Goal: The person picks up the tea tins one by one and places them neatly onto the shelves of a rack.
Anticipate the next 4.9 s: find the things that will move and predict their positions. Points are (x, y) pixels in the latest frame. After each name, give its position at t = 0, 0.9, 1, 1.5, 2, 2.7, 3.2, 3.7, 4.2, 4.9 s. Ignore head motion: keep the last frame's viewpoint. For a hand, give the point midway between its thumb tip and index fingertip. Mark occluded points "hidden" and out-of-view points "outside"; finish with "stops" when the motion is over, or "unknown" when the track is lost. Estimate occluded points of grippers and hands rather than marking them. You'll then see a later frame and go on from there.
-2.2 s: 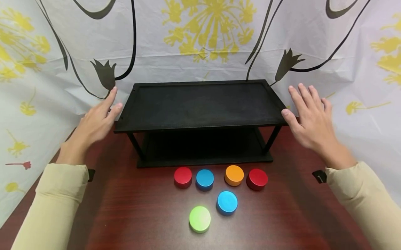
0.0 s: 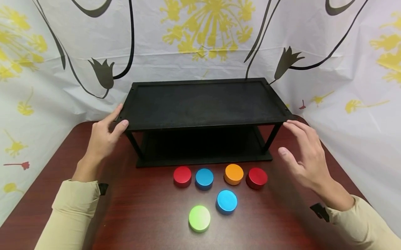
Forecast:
right hand: (287, 137) (274, 145) (272, 146) (262, 158) (258, 168) (257, 175) (258, 177) (259, 178) (259, 177) (261, 172)

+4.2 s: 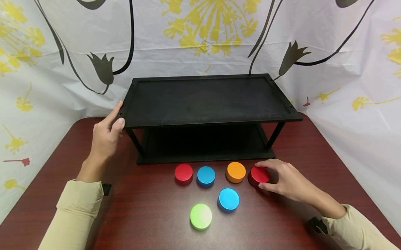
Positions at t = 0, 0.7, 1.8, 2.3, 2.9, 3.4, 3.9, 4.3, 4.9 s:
dark red tea tin: (259, 176) (262, 171) (266, 156) (269, 146) (273, 132) (276, 117) (278, 106) (280, 101) (281, 102)
right hand: (262, 176) (264, 171) (269, 157) (273, 147) (277, 132) (280, 115) (280, 103) (283, 96) (284, 98)

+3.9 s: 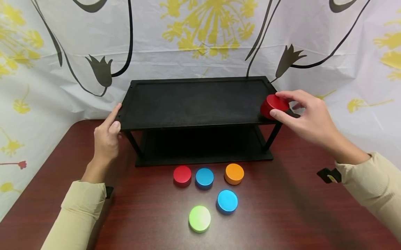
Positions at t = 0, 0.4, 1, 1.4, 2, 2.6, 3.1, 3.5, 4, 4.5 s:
right hand: (278, 104) (280, 98) (281, 99) (280, 100) (280, 101) (284, 94) (286, 101) (287, 110) (281, 123) (266, 138)

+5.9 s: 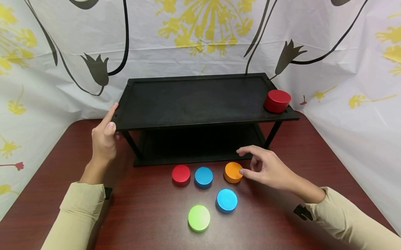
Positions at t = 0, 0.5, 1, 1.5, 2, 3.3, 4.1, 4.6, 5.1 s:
orange tea tin: (234, 172) (234, 172) (234, 172) (233, 172) (234, 173) (234, 163) (236, 153) (239, 146) (244, 135)
right hand: (243, 163) (240, 168) (239, 171) (237, 174) (237, 174) (238, 163) (240, 154) (243, 148) (249, 137)

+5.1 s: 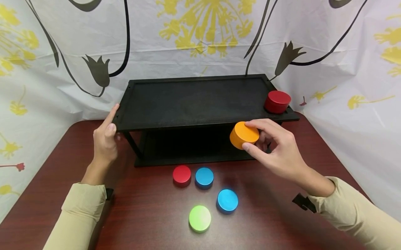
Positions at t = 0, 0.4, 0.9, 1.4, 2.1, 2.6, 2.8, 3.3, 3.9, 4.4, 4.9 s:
orange tea tin: (244, 135) (247, 126) (249, 117) (249, 109) (251, 104) stops
right hand: (249, 137) (253, 127) (253, 118) (251, 109) (253, 103) (253, 101) (253, 101) (252, 101) (256, 101) (258, 113) (255, 127)

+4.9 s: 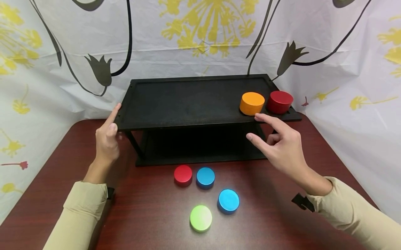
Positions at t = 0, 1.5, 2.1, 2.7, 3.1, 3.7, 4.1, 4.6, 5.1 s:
right hand: (256, 128) (239, 162) (232, 180) (232, 192) (232, 197) (231, 202) (229, 203) (229, 202) (228, 197)

